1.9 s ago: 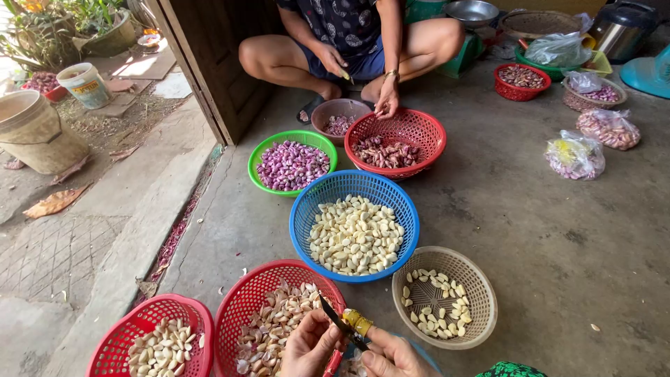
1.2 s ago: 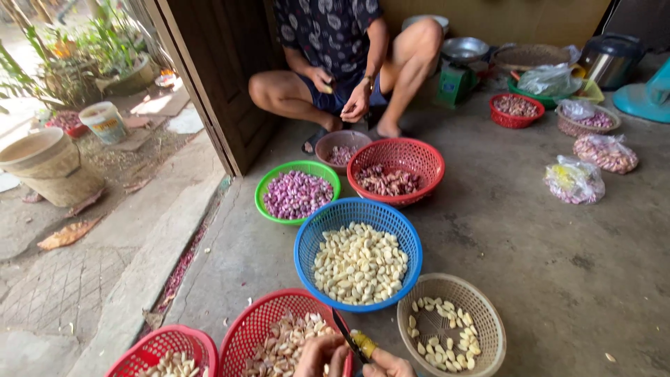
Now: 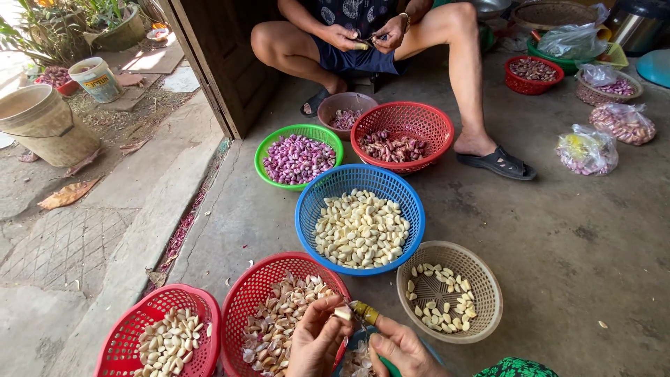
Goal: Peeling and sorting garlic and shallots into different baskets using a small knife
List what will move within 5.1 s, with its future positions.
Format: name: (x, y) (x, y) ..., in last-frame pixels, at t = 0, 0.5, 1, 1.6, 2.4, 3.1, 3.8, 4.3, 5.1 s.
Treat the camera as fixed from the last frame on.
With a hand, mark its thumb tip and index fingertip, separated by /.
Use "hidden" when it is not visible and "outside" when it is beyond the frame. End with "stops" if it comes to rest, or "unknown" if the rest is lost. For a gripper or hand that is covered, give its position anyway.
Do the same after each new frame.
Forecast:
small knife with green handle: (368, 337) (397, 320) (394, 352) (363, 345) (354, 334) (376, 341) (370, 332) (380, 338) (417, 324)
garlic clove: hidden hidden hidden hidden hidden (353, 322) (356, 322) (357, 329) (338, 311)
left hand: (339, 319)/(339, 304) (337, 319)/(336, 300) (234, 330)/(233, 327) (296, 349)/(291, 342) (347, 327)/(339, 318) (350, 329)/(343, 323) (358, 329)/(349, 319) (353, 335)/(357, 322) (339, 315)/(343, 302)
right hand: (370, 334)/(350, 312) (396, 318)/(380, 291) (395, 364)/(376, 350) (370, 359)/(351, 349) (358, 341)/(351, 318) (384, 337)/(377, 322) (375, 339)/(360, 316) (387, 341)/(363, 324) (417, 323)/(397, 302)

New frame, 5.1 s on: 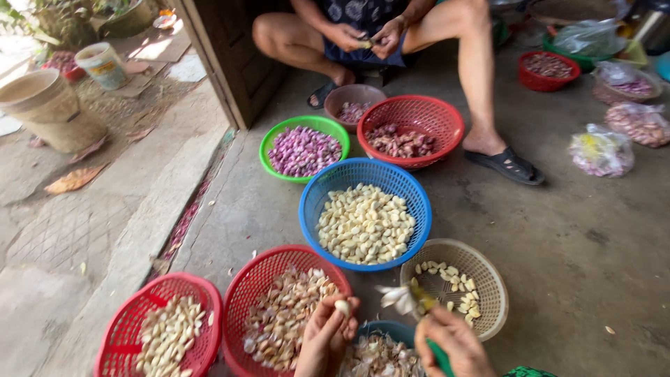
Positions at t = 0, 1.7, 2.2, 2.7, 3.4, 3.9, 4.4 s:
small knife with green handle: (424, 325) (357, 330) hidden hidden (367, 331) (412, 323) (405, 331)
left hand: (343, 311)/(347, 298) (347, 323)/(337, 312) (352, 317)/(345, 308) (344, 327)/(345, 316) (348, 327)/(341, 315) (333, 314)/(338, 300) (285, 329)/(287, 324)
right hand: (424, 323)/(404, 301) (366, 342)/(360, 319) unknown

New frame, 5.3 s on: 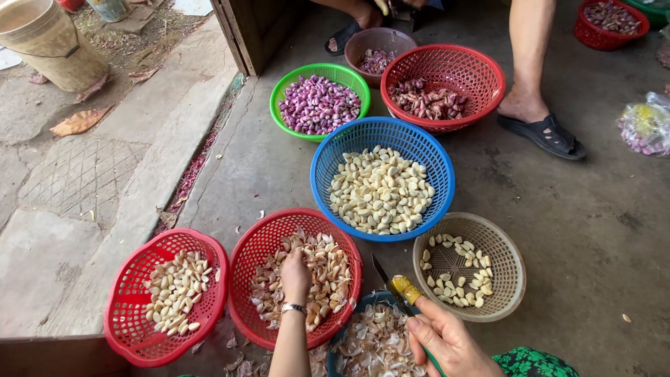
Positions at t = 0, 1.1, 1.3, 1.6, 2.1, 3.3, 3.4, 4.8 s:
small knife with green handle: (406, 308) (408, 309) (407, 310) (403, 316) (405, 310) (370, 313) (369, 312) (382, 330)
left hand: (304, 262)/(307, 256) (273, 301)/(282, 280) (294, 283)/(294, 273) (348, 311)/(345, 320) (297, 291)/(299, 290) (351, 308)/(351, 300) (349, 307)/(349, 298) (354, 305)/(356, 294)
right hand: (409, 319)/(399, 299) (409, 318)/(403, 291) (408, 321)/(398, 293) (401, 326)/(391, 324) (404, 322)/(403, 292) (376, 326)/(357, 296) (373, 323)/(355, 297) (379, 326)/(358, 299)

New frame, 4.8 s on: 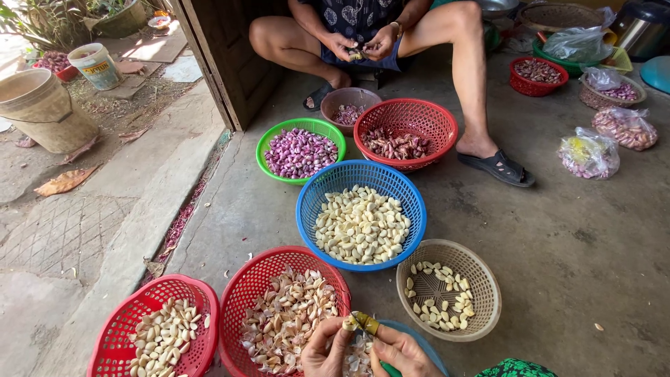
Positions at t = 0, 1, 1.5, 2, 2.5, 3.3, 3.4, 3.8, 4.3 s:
small knife with green handle: (375, 348) (358, 342) (363, 335) (362, 343) (361, 343) (397, 338) (400, 337) (422, 322) (402, 363)
left hand: (348, 329)/(348, 318) (350, 331)/(352, 309) (353, 334)/(353, 314) (351, 331)/(354, 319) (353, 333)/(353, 324) (214, 336)/(211, 326) (244, 335)/(235, 321) (278, 328)/(283, 319) (278, 329)/(284, 326)
right hand: (372, 342)/(351, 321) (368, 358)/(369, 329) (368, 344)/(356, 321) (368, 352)/(365, 325) (364, 352)/(364, 326) (394, 333)/(384, 326) (397, 330)/(383, 311) (419, 323)/(409, 319) outside/(393, 343)

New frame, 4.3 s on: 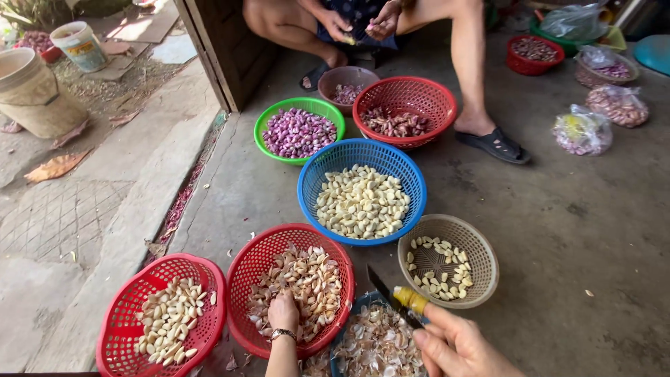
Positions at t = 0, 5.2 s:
small knife with green handle: (411, 318) (400, 359)
left hand: (284, 303)/(289, 300) (369, 337)/(374, 322)
right hand: (415, 335)/(401, 301) (410, 345)/(392, 337)

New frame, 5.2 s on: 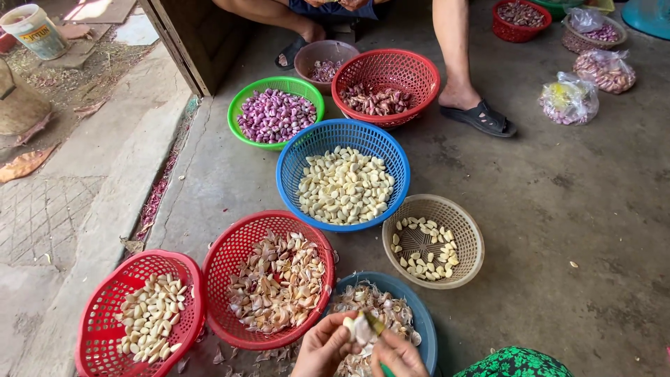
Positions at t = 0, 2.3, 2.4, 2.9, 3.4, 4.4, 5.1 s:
small knife with green handle: (379, 351) hidden (362, 277) (348, 310) (347, 308) (355, 305) (353, 311)
garlic clove: hidden hidden (289, 257) (338, 295) (339, 297) stops
left hand: (347, 331)/(352, 314) (283, 262)/(281, 259) (290, 261)/(289, 252) (344, 304)/(336, 285) (336, 309)/(330, 297) (338, 308)/(332, 295) (343, 308)/(336, 302)

